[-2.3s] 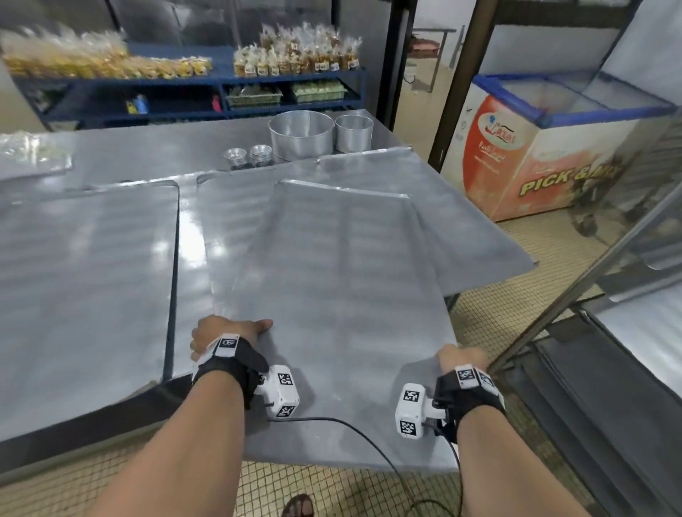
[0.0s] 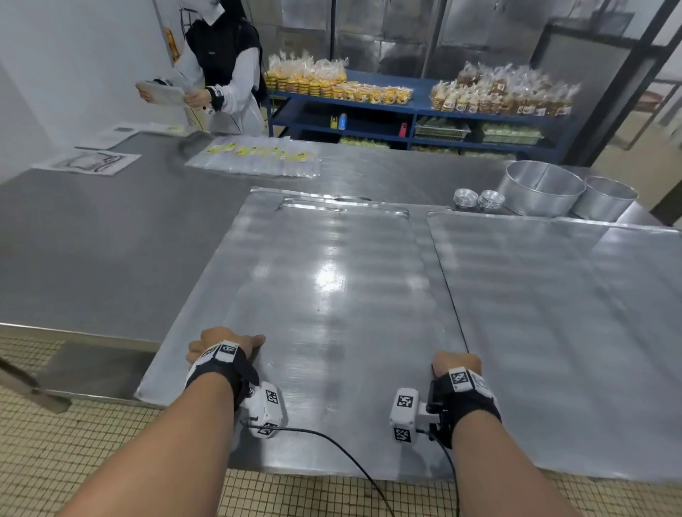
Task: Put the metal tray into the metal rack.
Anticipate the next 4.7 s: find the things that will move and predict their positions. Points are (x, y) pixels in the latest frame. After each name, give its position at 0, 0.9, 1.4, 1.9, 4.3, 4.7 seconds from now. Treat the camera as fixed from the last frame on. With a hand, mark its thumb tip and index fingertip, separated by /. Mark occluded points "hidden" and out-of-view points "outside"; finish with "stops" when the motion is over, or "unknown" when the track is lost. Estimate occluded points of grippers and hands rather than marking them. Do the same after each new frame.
flat metal baking tray: (343, 325) (330, 312) (321, 326) (351, 340) outside outside
left hand: (270, 337)/(225, 346) (260, 323)/(220, 330) (244, 320)/(224, 322) (270, 318)/(250, 316) outside outside
right hand: (440, 359)/(443, 365) (416, 349)/(421, 352) unknown

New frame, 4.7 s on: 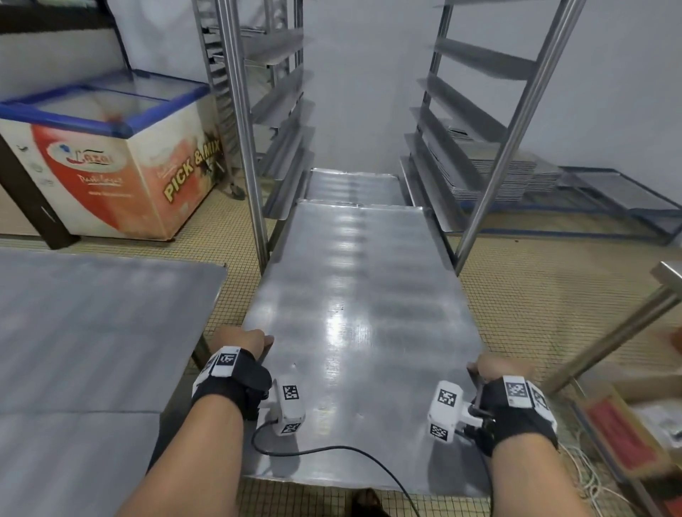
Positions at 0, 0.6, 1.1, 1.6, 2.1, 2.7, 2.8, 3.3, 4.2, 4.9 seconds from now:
flat metal baking tray: (362, 325) (365, 243) (367, 215) (367, 218) (367, 222) (366, 220) (368, 215) (373, 189) (375, 182) (350, 200)
left hand: (271, 338)/(243, 343) (290, 279)/(279, 283) (293, 257)/(286, 257) (301, 253)/(285, 259) (352, 331)/(331, 285) (316, 322)/(330, 280) (317, 315)/(331, 273) (323, 272)/(337, 242) (331, 264)/(332, 240) (161, 369)/(149, 356)

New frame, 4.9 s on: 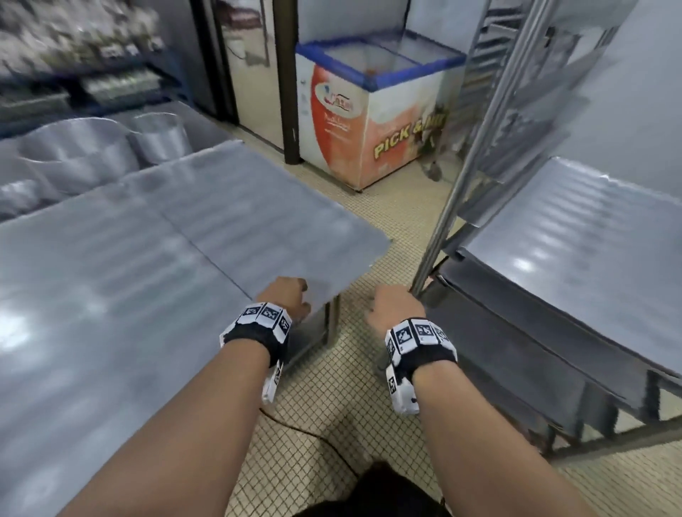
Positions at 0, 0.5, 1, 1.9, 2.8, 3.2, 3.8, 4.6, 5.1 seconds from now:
flat metal baking tray: (107, 330) (96, 325) (118, 311) outside outside outside outside outside outside
left hand: (308, 302)/(306, 285) (171, 371)/(143, 356) (104, 409)/(19, 450) outside outside outside outside outside outside
right hand: (372, 309)/(375, 302) (244, 324)/(252, 315) (215, 334)/(247, 303) (91, 453)/(181, 375) outside/(79, 407) outside/(67, 421) outside/(48, 449) (86, 462)/(164, 407) (151, 469)/(230, 403)

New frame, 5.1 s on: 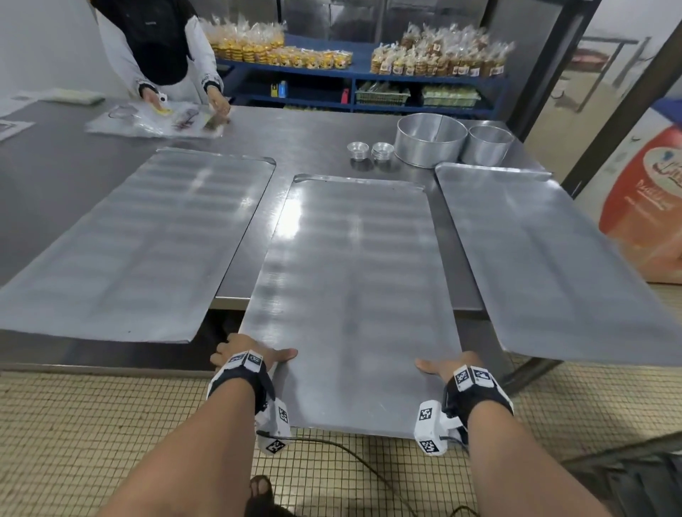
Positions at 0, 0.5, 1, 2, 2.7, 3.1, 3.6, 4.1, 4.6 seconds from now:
flat metal baking tray: (357, 293) (356, 321) (351, 317) (351, 316) (478, 477) outside outside outside outside
left hand: (297, 350)/(232, 349) (289, 356)/(252, 366) (282, 307)/(267, 324) (295, 276)/(266, 278) (429, 354)/(393, 323) (514, 495)/(465, 436) outside/(598, 510) outside outside
right hand: (407, 366)/(457, 370) (430, 364)/(461, 369) (419, 322)/(456, 332) (429, 318)/(476, 352) outside unknown

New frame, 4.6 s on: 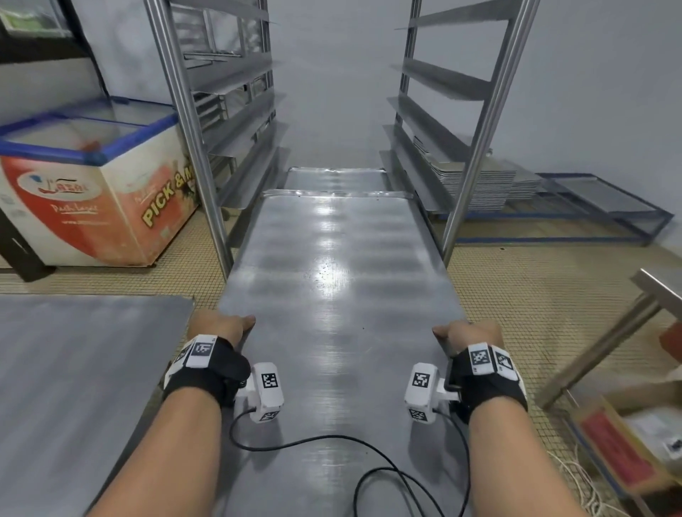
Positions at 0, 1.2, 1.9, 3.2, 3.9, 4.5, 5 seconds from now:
flat metal baking tray: (339, 330) (336, 273) (331, 256) (330, 206) (333, 197) (327, 198) (327, 198)
left hand: (253, 320)/(233, 326) (267, 243)/(241, 250) (333, 395)/(310, 317) (301, 264)/(312, 238) (302, 243)/(313, 224) (270, 277)/(270, 248) (127, 357)/(104, 344)
right hand: (435, 335)/(447, 337) (402, 250)/(421, 256) (338, 381)/(364, 314) (369, 264)/(358, 243) (366, 245)/(355, 226) (311, 269)/(317, 238) (179, 313)/(175, 299)

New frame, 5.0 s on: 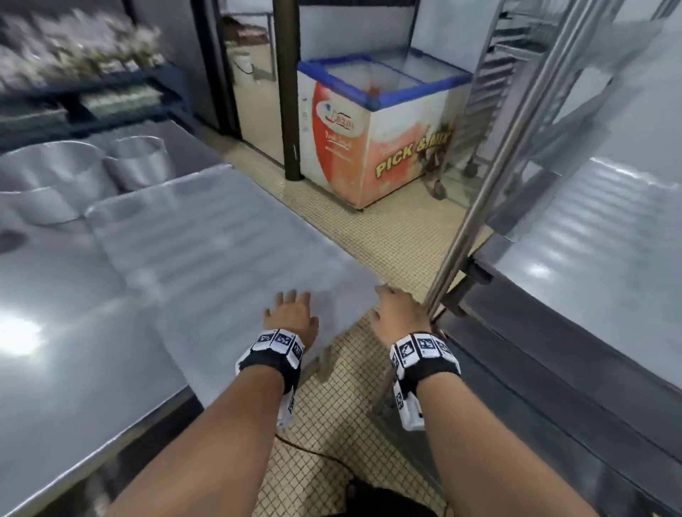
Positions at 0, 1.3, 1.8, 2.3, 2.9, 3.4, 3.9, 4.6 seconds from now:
flat metal baking tray: (224, 267) (217, 316) (49, 460) outside outside outside hidden hidden
left hand: (317, 315)/(309, 290) (229, 434)/(114, 493) outside outside unknown
right hand: (377, 309)/(380, 289) (293, 369)/(344, 309) (171, 499)/(250, 386) outside/(115, 485) outside outside outside unknown

